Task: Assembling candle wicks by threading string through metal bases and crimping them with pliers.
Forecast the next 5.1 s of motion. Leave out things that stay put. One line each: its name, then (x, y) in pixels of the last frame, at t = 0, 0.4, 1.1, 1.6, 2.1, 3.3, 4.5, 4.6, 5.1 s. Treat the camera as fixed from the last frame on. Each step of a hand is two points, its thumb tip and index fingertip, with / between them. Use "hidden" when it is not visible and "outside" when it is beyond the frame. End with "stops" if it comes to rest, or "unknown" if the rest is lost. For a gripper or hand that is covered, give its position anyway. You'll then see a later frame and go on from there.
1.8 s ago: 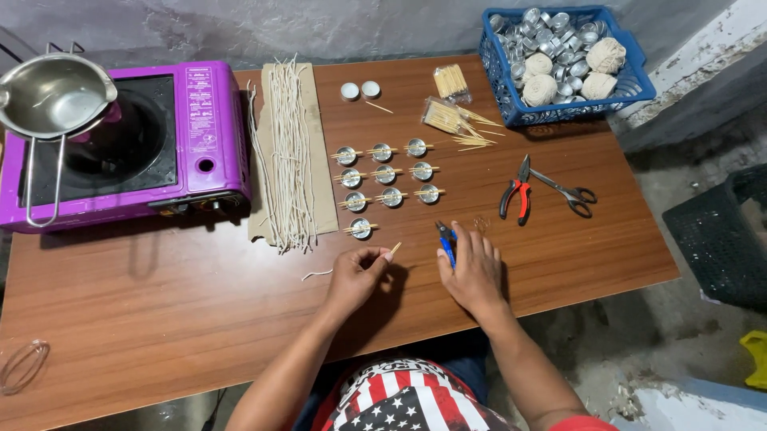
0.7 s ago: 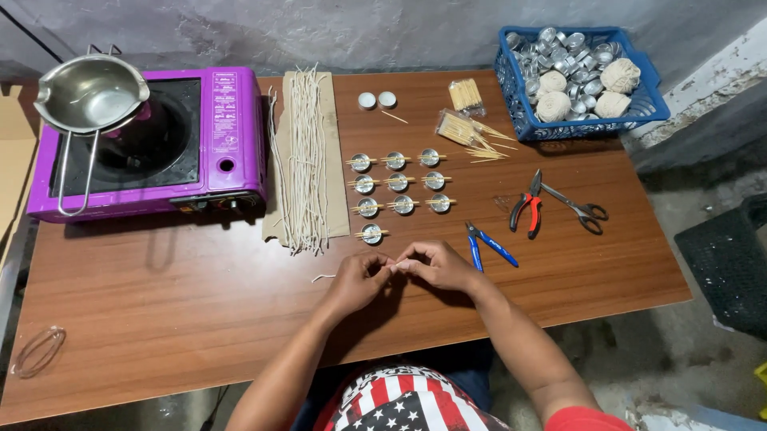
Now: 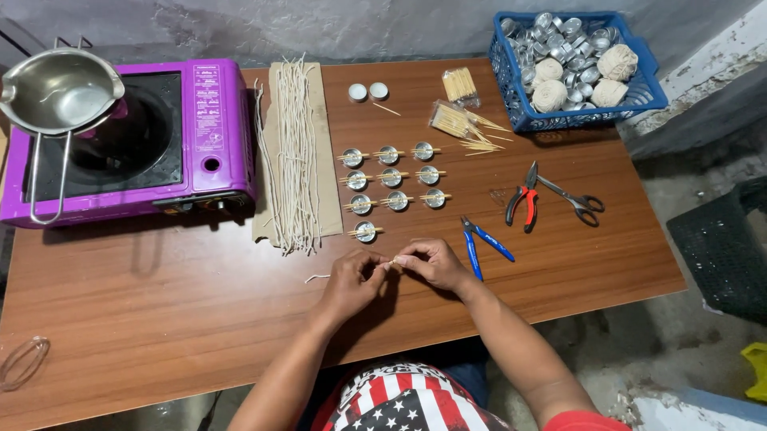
right hand: (396, 262)/(394, 263) (395, 265)/(394, 266) (392, 268)/(392, 260) (391, 270)/(387, 265) (390, 273)/(390, 271) (388, 276)/(391, 274) (399, 263)/(393, 261) (397, 265)/(393, 262) (398, 271)/(394, 267)

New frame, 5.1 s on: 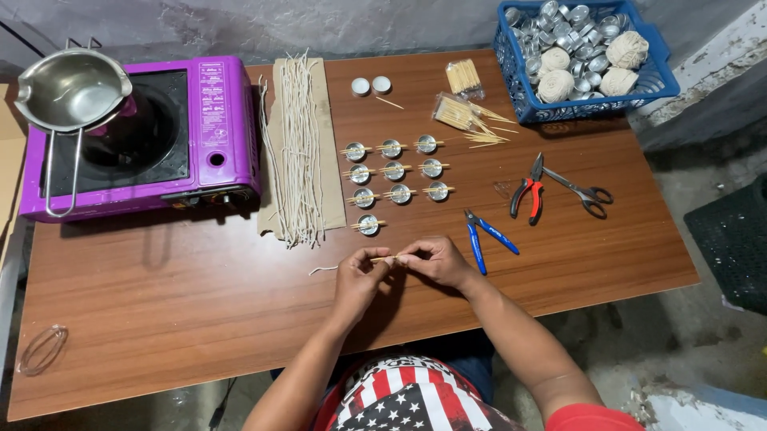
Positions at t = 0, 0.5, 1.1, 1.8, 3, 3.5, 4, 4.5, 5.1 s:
left hand: (392, 261)/(388, 252) (395, 264)/(390, 254) (391, 265)/(394, 263) (393, 266)/(394, 263) (390, 267)/(393, 268) (388, 278)/(393, 271) (385, 277)/(389, 268) (387, 269)/(388, 259) (388, 269)/(391, 262)

